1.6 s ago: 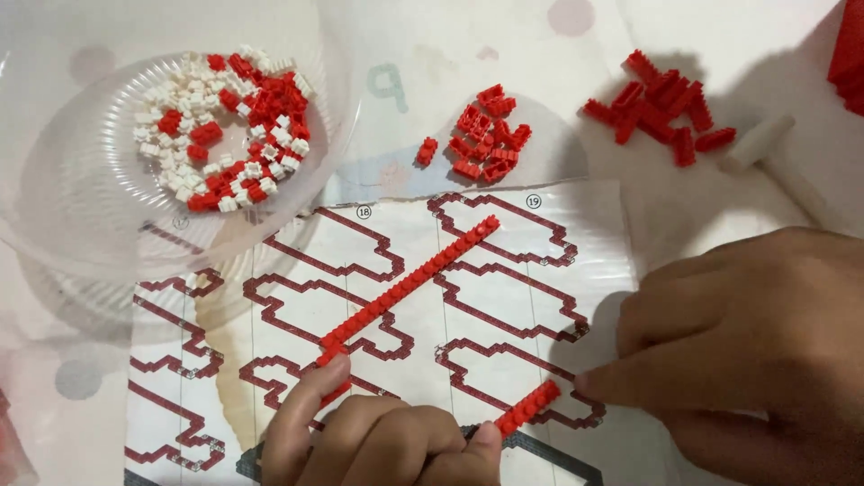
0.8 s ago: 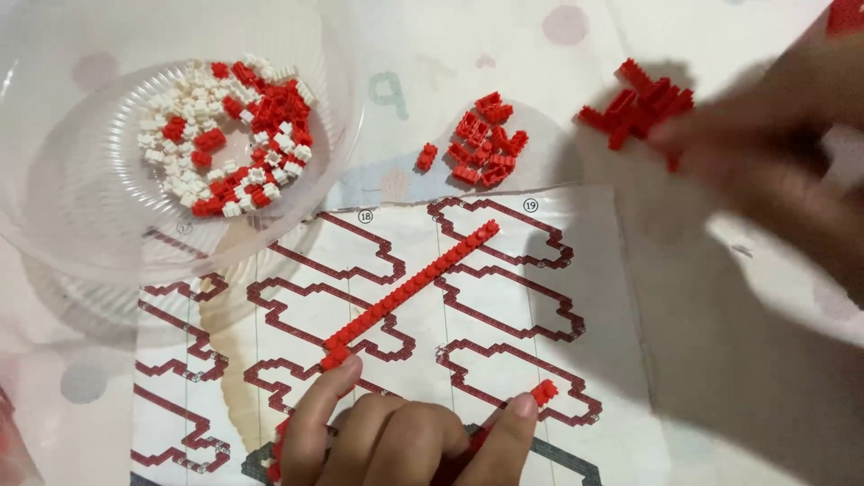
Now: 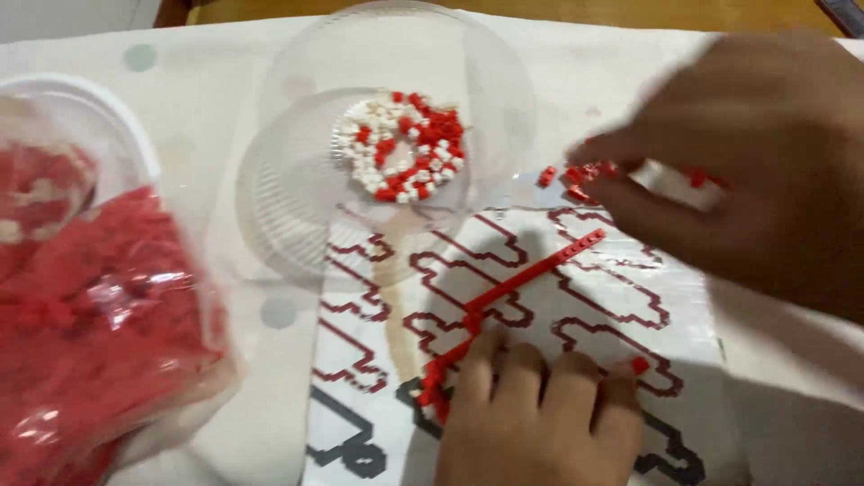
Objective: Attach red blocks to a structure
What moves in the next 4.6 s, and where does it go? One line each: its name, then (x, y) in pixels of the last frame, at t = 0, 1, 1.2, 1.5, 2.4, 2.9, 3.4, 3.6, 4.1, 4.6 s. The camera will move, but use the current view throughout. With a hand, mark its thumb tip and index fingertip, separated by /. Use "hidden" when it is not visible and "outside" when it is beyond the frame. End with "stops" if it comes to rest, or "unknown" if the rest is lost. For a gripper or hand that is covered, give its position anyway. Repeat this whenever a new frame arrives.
U-shaped red block frame: (493, 297) (503, 303) (509, 302) (509, 300) (454, 332) (451, 328) (449, 333) (446, 332) (445, 330) (443, 324)
tiny red block: (398, 97) (398, 97) (401, 105) hidden hidden (633, 350) (657, 380) (635, 402) (607, 399) (599, 397)
left hand: (628, 361)/(608, 389) (607, 400)/(604, 414) (612, 407)/(606, 422) (622, 397)/(621, 391) (580, 399)/(581, 417) (598, 403)/(579, 420) (568, 406)/(574, 427) (564, 402)/(575, 425) (557, 402)/(568, 438) (548, 394)/(563, 434)
right hand: (575, 171)/(568, 158) (431, 93)/(431, 80) (421, 103)/(431, 90) (434, 99)/(439, 95) (630, 365)/(628, 355) (643, 370)/(608, 345) (650, 393)/(638, 384) (633, 412)/(617, 409) (613, 413)/(604, 400) (603, 408)/(601, 396)

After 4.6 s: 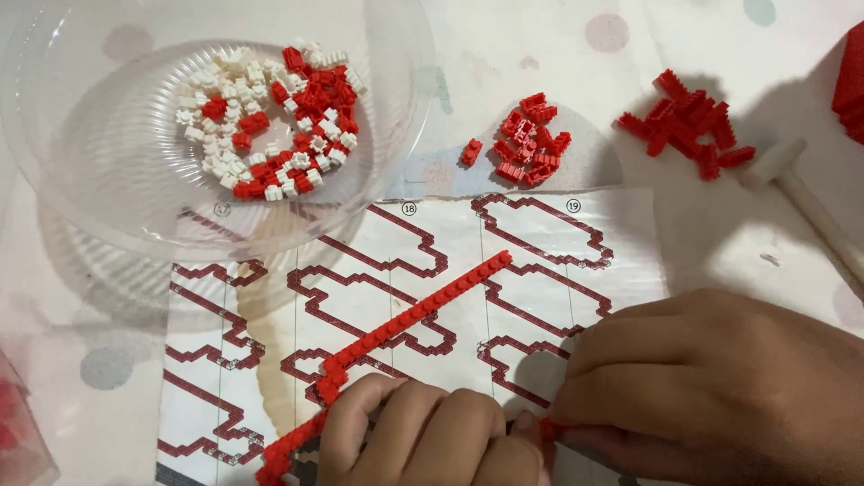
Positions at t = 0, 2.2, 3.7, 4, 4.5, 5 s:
U-shaped red block frame: (365, 346) (379, 330) (375, 336) (375, 336) (376, 334) (363, 351)
long red block: hidden (721, 124) (576, 405) (577, 406) (570, 406) (585, 414)
left hand: (492, 422)/(510, 472) (516, 403)/(517, 447) (517, 405)/(520, 447) (522, 408)/(518, 448) (524, 399)/(521, 442) (522, 438)/(506, 473)
right hand: (557, 435)/(555, 417) (722, 132)/(711, 92) (598, 402)/(599, 407) (608, 407)/(600, 412) (583, 398)/(604, 400) (628, 440)/(573, 391)

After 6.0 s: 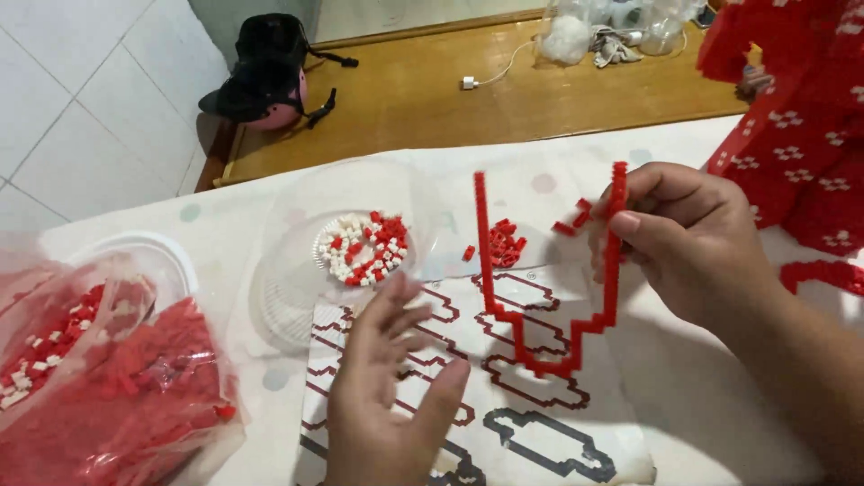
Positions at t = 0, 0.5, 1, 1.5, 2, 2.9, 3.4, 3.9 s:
U-shaped red block frame: (502, 313) (471, 340) (423, 310) (423, 340) (421, 348) (410, 338) stops
left hand: (458, 361)/(391, 273) (478, 355)/(477, 332) (409, 353)/(418, 303) (486, 403)/(472, 375) (498, 398)/(527, 390) (524, 418)/(523, 401) (524, 413)/(509, 387) (518, 416)/(519, 422)
right hand: (616, 221)/(610, 210) (582, 243)/(565, 224) (620, 188)/(566, 178) (567, 266)/(559, 282) (563, 306)/(568, 325) (652, 185)/(655, 192) (650, 191)/(644, 202) (646, 195)/(634, 209)

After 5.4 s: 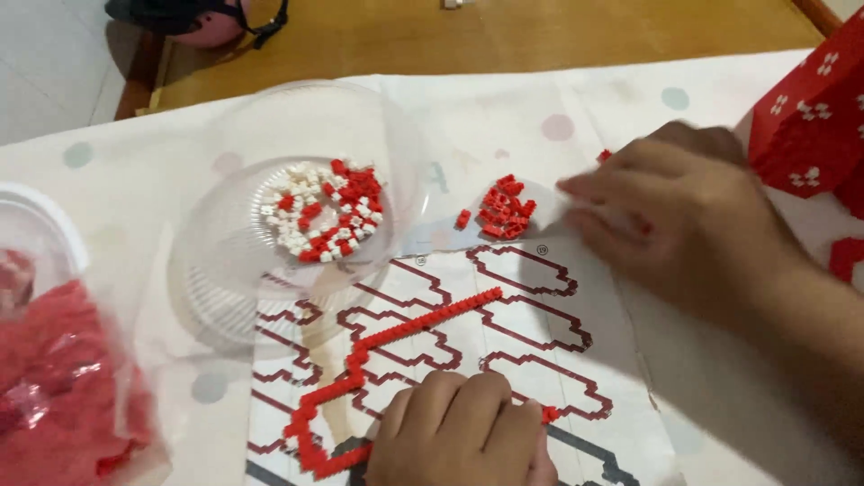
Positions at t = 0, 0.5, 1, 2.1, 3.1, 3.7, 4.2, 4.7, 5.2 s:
U-shaped red block frame: (386, 336) (390, 331) (371, 319) (370, 316) (366, 311) (365, 311) (364, 310) (366, 312) (374, 307)
short red block: (463, 219) (470, 210) (527, 357) (528, 350) (527, 351) (521, 351) (518, 347) (517, 350) (526, 352)
left hand: (500, 429)/(513, 435) (513, 397)/(507, 437) (515, 391)/(505, 397) (493, 368)/(491, 400) (489, 378)/(490, 402) (492, 391)/(487, 403) (483, 356)/(486, 401) (489, 384)/(489, 396) (490, 361)/(500, 385)
right hand: (566, 216)/(562, 184) (466, 221)/(479, 209) (532, 389)/(505, 348) (536, 367)/(532, 359) (534, 357)/(529, 349) (523, 356)/(533, 348) (556, 374)/(538, 350) (544, 389)/(557, 376) (567, 297)/(544, 294)

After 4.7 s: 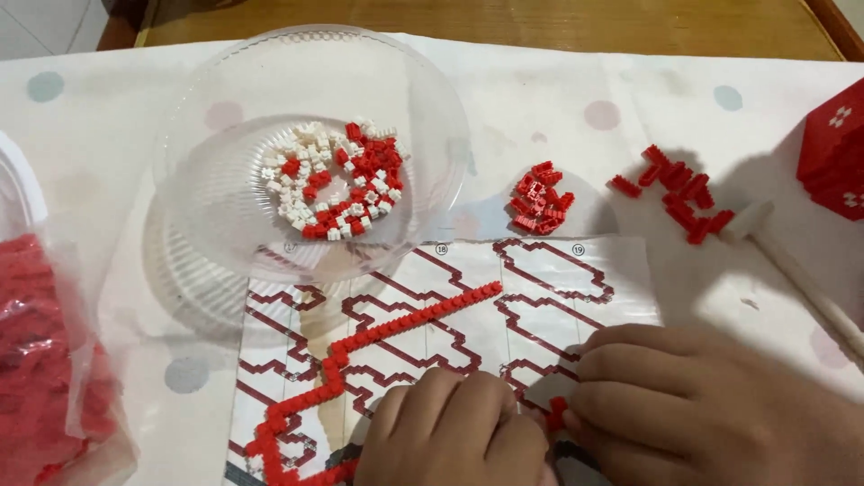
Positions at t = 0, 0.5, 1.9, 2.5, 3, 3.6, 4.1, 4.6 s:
U-shaped red block frame: (370, 336) (381, 333) (389, 350) (392, 349) (389, 340) (392, 339) (386, 348) (382, 339)
long red block: hidden hidden hidden hidden hidden (657, 196) (630, 314) (592, 372)
left hand: (514, 441)/(513, 455) (517, 413)/(530, 446) (547, 440)/(546, 468) (560, 446)/(543, 460) (554, 439)/(529, 469) (546, 433)/(528, 473) (516, 429)/(533, 469) (518, 426)/(536, 454)
right hand: (585, 458)/(594, 435) (622, 349)/(591, 339) (564, 235)/(559, 194) (615, 201)/(620, 163) (651, 193)/(636, 162) (650, 209)/(654, 189) (636, 317)/(621, 291) (607, 393)/(574, 344)

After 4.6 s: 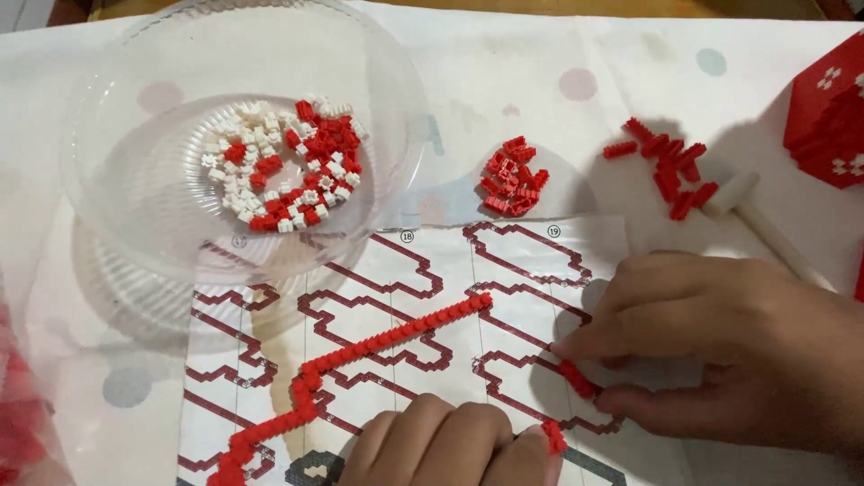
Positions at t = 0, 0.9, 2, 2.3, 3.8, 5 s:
U-shaped red block frame: (346, 355) (350, 352) (353, 350) (359, 343) (363, 345) (359, 361)
long red block: (576, 378) (563, 411) (563, 406) (564, 412) (581, 395) (577, 401)
left hand: (497, 445)/(517, 475) (516, 435)/(523, 468) (536, 441)/(510, 477) (503, 412)/(503, 455) (545, 441)/(525, 470) (537, 405)/(532, 478)
right hand: (593, 400)/(557, 348) (564, 425)/(550, 393) (569, 415)/(583, 402) (585, 414)/(618, 398) (592, 417)/(612, 391) (581, 426)/(554, 399)

